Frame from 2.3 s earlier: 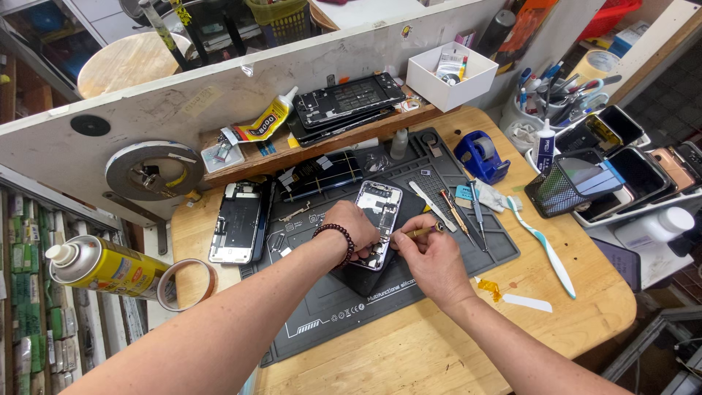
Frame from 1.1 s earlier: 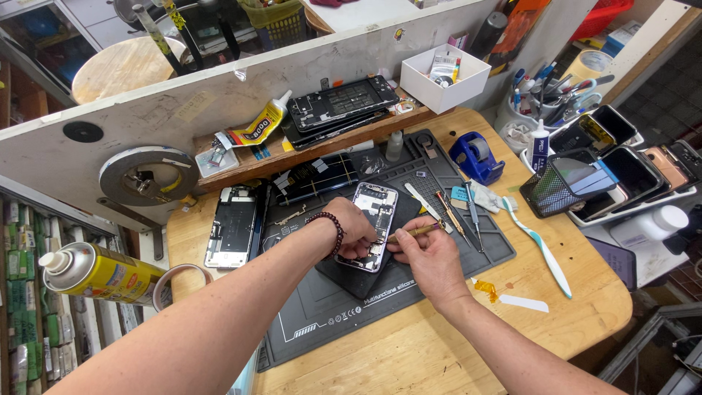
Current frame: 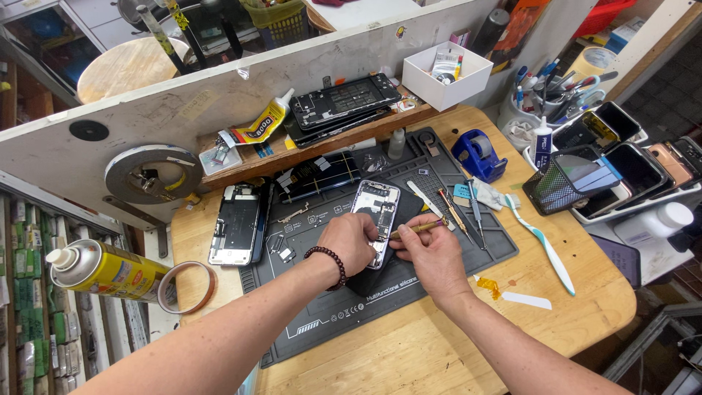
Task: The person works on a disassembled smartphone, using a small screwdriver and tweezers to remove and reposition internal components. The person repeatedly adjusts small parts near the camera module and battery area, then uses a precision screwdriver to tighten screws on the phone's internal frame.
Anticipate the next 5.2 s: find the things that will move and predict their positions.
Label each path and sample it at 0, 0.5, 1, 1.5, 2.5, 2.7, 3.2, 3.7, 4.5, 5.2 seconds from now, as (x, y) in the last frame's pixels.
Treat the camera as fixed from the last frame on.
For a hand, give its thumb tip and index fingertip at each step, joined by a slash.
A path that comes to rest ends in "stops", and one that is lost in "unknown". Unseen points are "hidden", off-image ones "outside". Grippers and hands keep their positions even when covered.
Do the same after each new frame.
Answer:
gold precision screwdriver: (422, 227) (420, 227) (418, 222) (421, 219) (422, 219) (435, 207) (402, 219) (398, 217) stops
left hand: (369, 251)/(373, 239) (374, 251)/(373, 239) (375, 251)/(375, 239) (375, 251)/(376, 240) (375, 250)/(376, 233) (371, 239)/(370, 230) (379, 230)/(375, 226) (376, 232)/(374, 227) (376, 228)/(374, 224) (376, 224)/(374, 221)
right hand: (402, 229)/(403, 230) (402, 227)/(405, 229) (401, 222)/(405, 224) (402, 222)/(405, 224) (406, 219)/(409, 223) (424, 215)/(419, 210) (387, 232)/(394, 233) stops

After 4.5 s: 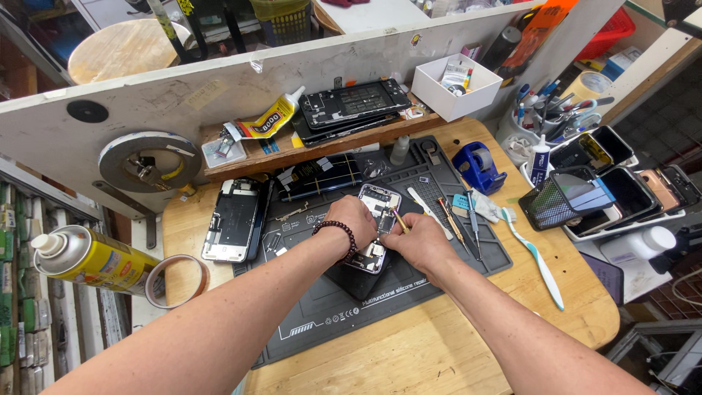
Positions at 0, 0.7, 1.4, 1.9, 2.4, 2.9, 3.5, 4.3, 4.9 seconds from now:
gold precision screwdriver: (400, 222) (399, 224) (417, 228) (431, 231) stops
black rectangular support pad: (369, 263) (369, 263) (369, 263) (369, 263) (369, 263) (391, 253) (383, 244) (377, 241) (377, 241)
left hand: (372, 232)/(370, 228) (372, 228)/(370, 225) (364, 254)/(360, 236) (342, 238)/(345, 224) (357, 247)/(348, 231) (391, 291)/(367, 218) (368, 261)/(356, 218) (360, 260)/(363, 243) (361, 262)/(366, 244)
right hand: (384, 242)/(394, 243) (381, 239)/(393, 239) (389, 229)/(392, 228) (395, 252)/(394, 241) (405, 249)/(412, 234) (416, 228)/(425, 203) (382, 248)/(384, 235) (377, 254)/(376, 237) (382, 251)/(374, 244)

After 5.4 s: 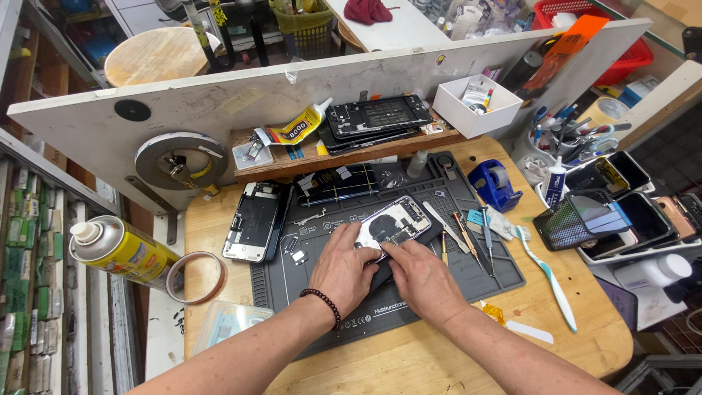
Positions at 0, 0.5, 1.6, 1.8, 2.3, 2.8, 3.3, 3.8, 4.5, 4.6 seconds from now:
small silver and black phone module: (298, 257) (298, 257) (298, 257) (298, 257) (298, 257) (298, 257) (296, 256) (294, 256) (357, 247) (363, 250)
left hand: (374, 269)/(378, 252) (373, 269)/(378, 251) (373, 269)/(375, 252) (375, 268)/(376, 253) (375, 266)/(377, 251) (298, 263)/(295, 258) (304, 250)/(277, 258) (300, 260)/(284, 260) (351, 249)/(349, 243) (356, 249)/(354, 243)
right hand: (394, 264)/(387, 246) (387, 261)/(385, 248) (388, 264)/(387, 248) (387, 261)/(387, 249) (388, 260)/(392, 252) (382, 261)/(386, 252) (381, 259)/(385, 251) (383, 259)/(388, 251) (380, 246)/(377, 231) (370, 242)/(363, 229)

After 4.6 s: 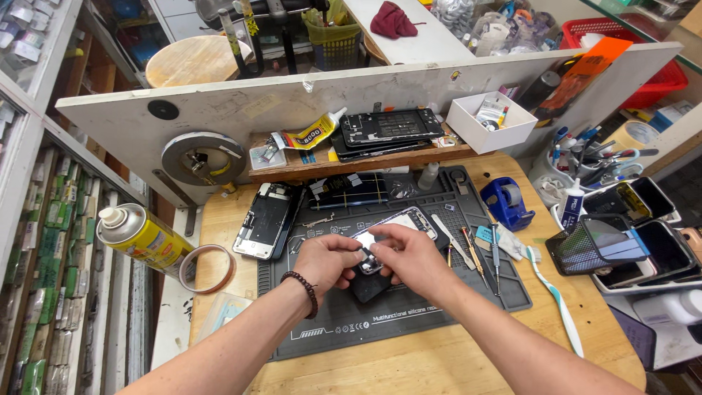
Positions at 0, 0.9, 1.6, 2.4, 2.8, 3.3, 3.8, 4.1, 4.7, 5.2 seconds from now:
small silver and black phone module: (367, 257) (368, 238) (372, 286) (406, 296) (407, 296) (433, 252) (452, 219) (444, 216) (432, 208) (432, 208)
left hand: (361, 255)/(360, 250) (360, 247)/(360, 244) (369, 294)/(365, 293) (337, 245)/(339, 243) (359, 239)/(352, 239) (354, 245)/(353, 244) (352, 251)/(352, 251) stops
right hand: (375, 250)/(370, 237) (379, 231)/(373, 227) (378, 279)/(374, 277) (406, 288)/(415, 283) (407, 289)/(427, 287) (422, 293)/(434, 285) (455, 213)/(456, 213) (449, 207)/(449, 202) (367, 271)/(363, 260) (369, 273)/(362, 264)

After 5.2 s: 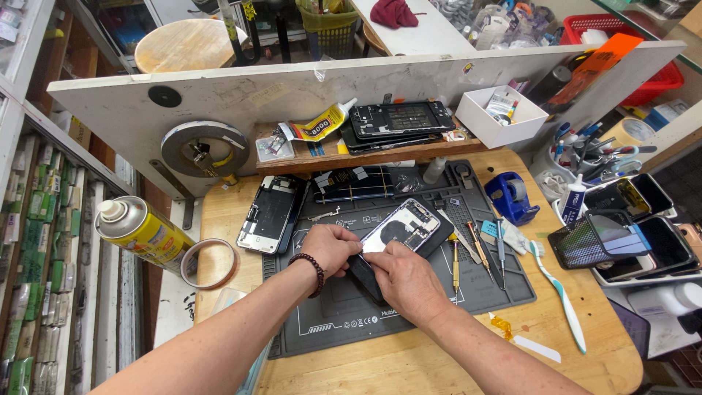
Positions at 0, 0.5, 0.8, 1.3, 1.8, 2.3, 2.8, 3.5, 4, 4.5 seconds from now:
left hand: (360, 246)/(359, 246) (359, 249)/(356, 247) (344, 248)/(348, 243) (338, 234)/(345, 220) (344, 234)/(342, 226) (342, 229)/(343, 224) (348, 245)/(346, 226) (352, 249)/(351, 226) (355, 250)/(354, 231) (345, 241)/(345, 231)
right hand: (375, 267)/(367, 258) (375, 267)/(366, 258) (376, 268)/(366, 258) (368, 254)/(365, 245) (366, 255)/(364, 248) (367, 253)/(368, 253) (364, 256)/(367, 247) (365, 252)/(367, 246) (364, 254)/(365, 251) (376, 242)/(377, 243)

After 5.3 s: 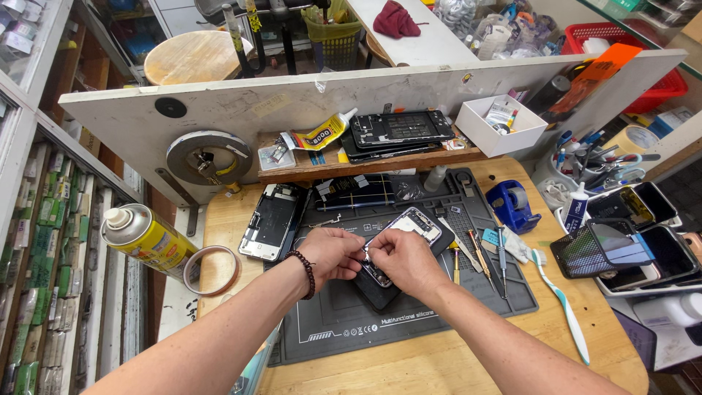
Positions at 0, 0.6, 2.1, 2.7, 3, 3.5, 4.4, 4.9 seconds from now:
left hand: (361, 242)/(361, 246) (359, 247)/(360, 247) (356, 256)/(356, 257) (349, 246)/(354, 243) (356, 259)/(353, 240) (356, 251)/(356, 244) (362, 256)/(359, 248) (355, 251)/(360, 248)
right hand: (371, 250)/(371, 251) (368, 254)/(365, 252) (369, 264)/(376, 260) (376, 257)/(377, 255) (367, 261)/(365, 248) (367, 272)/(373, 269) (368, 266)/(372, 261) (369, 265)/(373, 260)

